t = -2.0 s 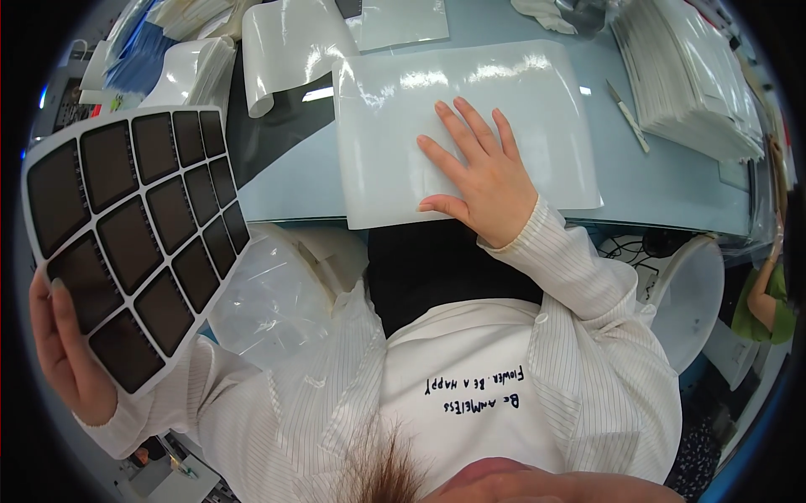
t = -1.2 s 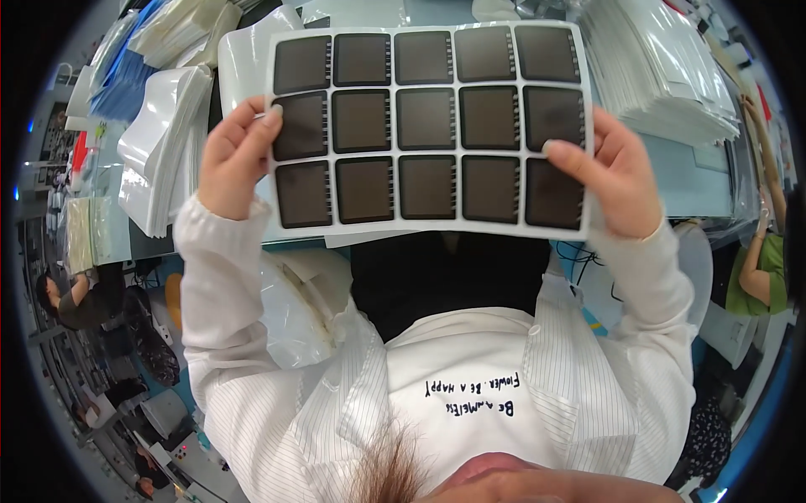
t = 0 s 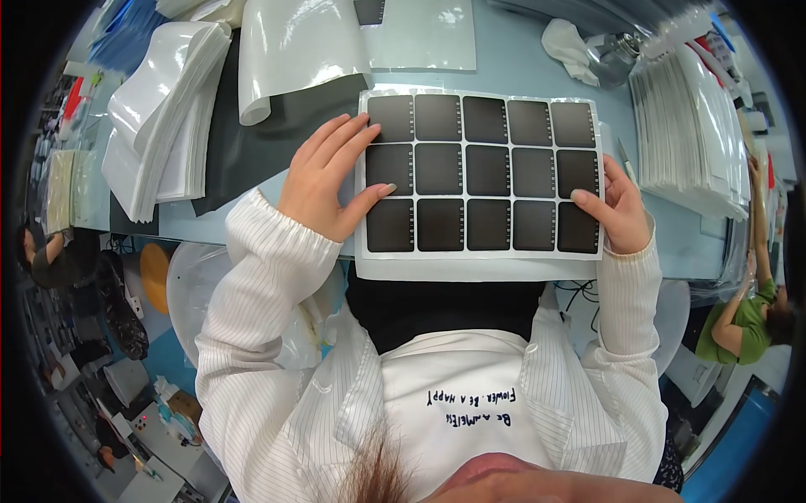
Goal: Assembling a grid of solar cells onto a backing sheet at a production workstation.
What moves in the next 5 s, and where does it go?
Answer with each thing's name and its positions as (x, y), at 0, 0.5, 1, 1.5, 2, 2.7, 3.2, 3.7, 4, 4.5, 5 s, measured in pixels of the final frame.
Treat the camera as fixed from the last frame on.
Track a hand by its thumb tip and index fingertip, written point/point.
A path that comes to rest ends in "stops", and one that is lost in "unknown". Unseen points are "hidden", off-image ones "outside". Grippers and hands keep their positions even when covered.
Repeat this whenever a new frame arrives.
sheet with grid of dark solar cells: (486, 171) (479, 180) (480, 181) (480, 181) (471, 189) (481, 182) (481, 181) (460, 166) (516, 178) stops
white-handled craft knife: (627, 163) (627, 163) (627, 163) (627, 163) (627, 163) (627, 163) (627, 163) (627, 163) (627, 163) (618, 163) (607, 191)
left hand: (375, 187)/(373, 127) (369, 195)/(365, 141) stops
right hand: (580, 188)/(574, 158) (591, 179)/(581, 163) (592, 178)/(587, 159) (587, 181)/(598, 151) (586, 184)/(590, 167) (590, 189)/(587, 159) (587, 189)/(586, 161) (563, 198)/(570, 166) (587, 207)/(598, 176) (626, 199)/(628, 174) (615, 215)/(618, 202)

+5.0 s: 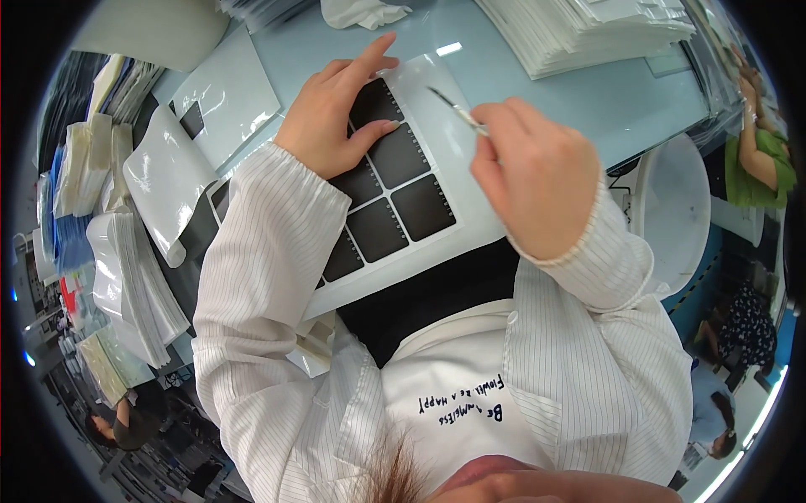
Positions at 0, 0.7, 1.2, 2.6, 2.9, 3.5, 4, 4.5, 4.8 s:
white-handled craft knife: (469, 118) (416, 106) (420, 107) (430, 117) (430, 123) (443, 147) (461, 185) (479, 225) (489, 249)
left hand: (388, 115)/(398, 38) (379, 101)/(388, 17) (380, 101)/(386, 17) unknown
right hand: (497, 138)/(489, 122) (421, 124)/(425, 109) (423, 124)/(424, 108) (430, 127)/(429, 112) (433, 135)/(432, 119) (451, 166)/(447, 147) (471, 204)/(466, 186) (490, 248)/(484, 227) (502, 274)/(496, 253)

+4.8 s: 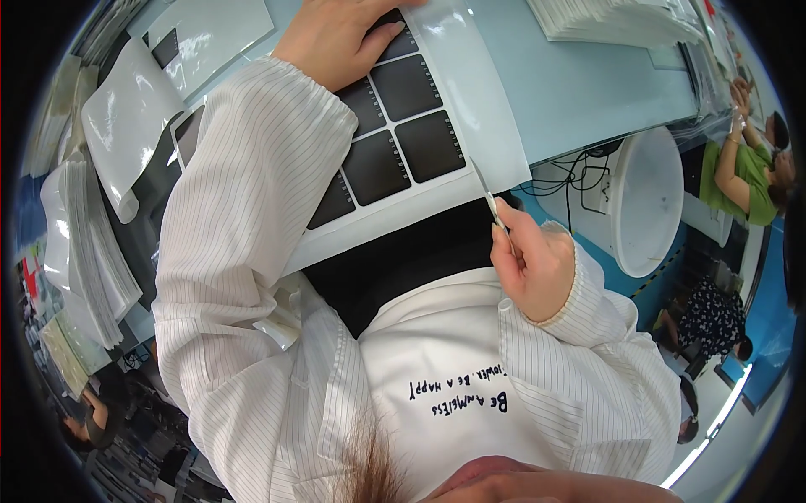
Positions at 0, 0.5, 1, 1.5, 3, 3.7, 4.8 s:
sheet with grid of dark solar cells: (364, 109) (364, 109) (354, 110) (290, 137) (315, 135) stops
glossy white backing sheet: (479, 92) (479, 92) (452, 71) (461, 87) (484, 99) (459, 86) (454, 62)
white-handled craft knife: (491, 202) (498, 213) (490, 108) (538, 134) (499, 202) (439, 211) (266, 265)
left hand: (390, 24)/outside (389, 24)/outside (380, 34)/outside (274, 292)/(288, 262) (264, 276)/(269, 267) stops
right hand: (502, 232)/(499, 207) (511, 243)/(508, 219) (522, 127)/(508, 108) (547, 156)/(534, 143) (457, 195)/(459, 187) (470, 233)/(443, 207) (307, 251)/(277, 250)

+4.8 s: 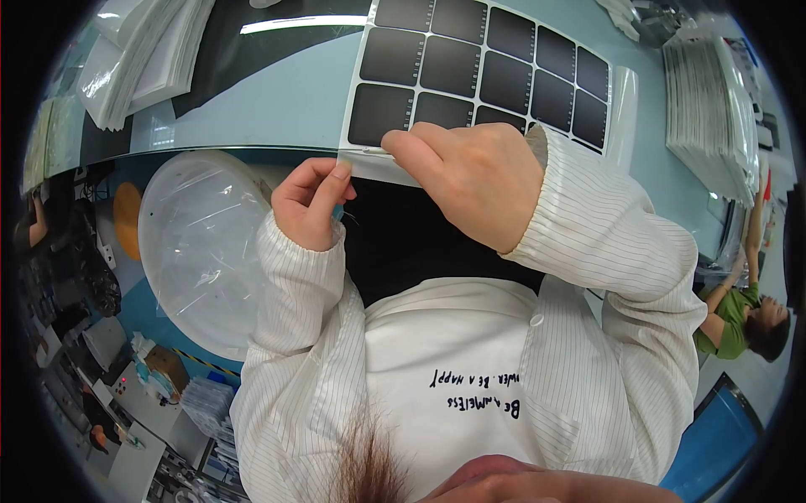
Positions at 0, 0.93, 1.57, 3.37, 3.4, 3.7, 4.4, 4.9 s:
glossy white backing sheet: (622, 119) (620, 119) (611, 152) (611, 152) (611, 152) (611, 152) (604, 161) (596, 156)
white-handled craft knife: (375, 152) (371, 160) (384, 161) (582, 205) (584, 206) (589, 207) (594, 229) (576, 237)
left hand: (342, 168)/(348, 168) (339, 167)/(343, 175) (352, 161)/(366, 132) (314, 148)/(348, 134) (314, 149)/(347, 133) (314, 148)/(345, 133) (327, 162)/(367, 143) (509, 251)/(530, 194)
right hand: (428, 168)/(405, 146) (413, 182)/(400, 156) (429, 179)/(430, 168) (618, 231)/(601, 202) (620, 231)/(604, 203) (623, 231)/(609, 205) (595, 230)/(609, 198) (580, 221)/(590, 194)

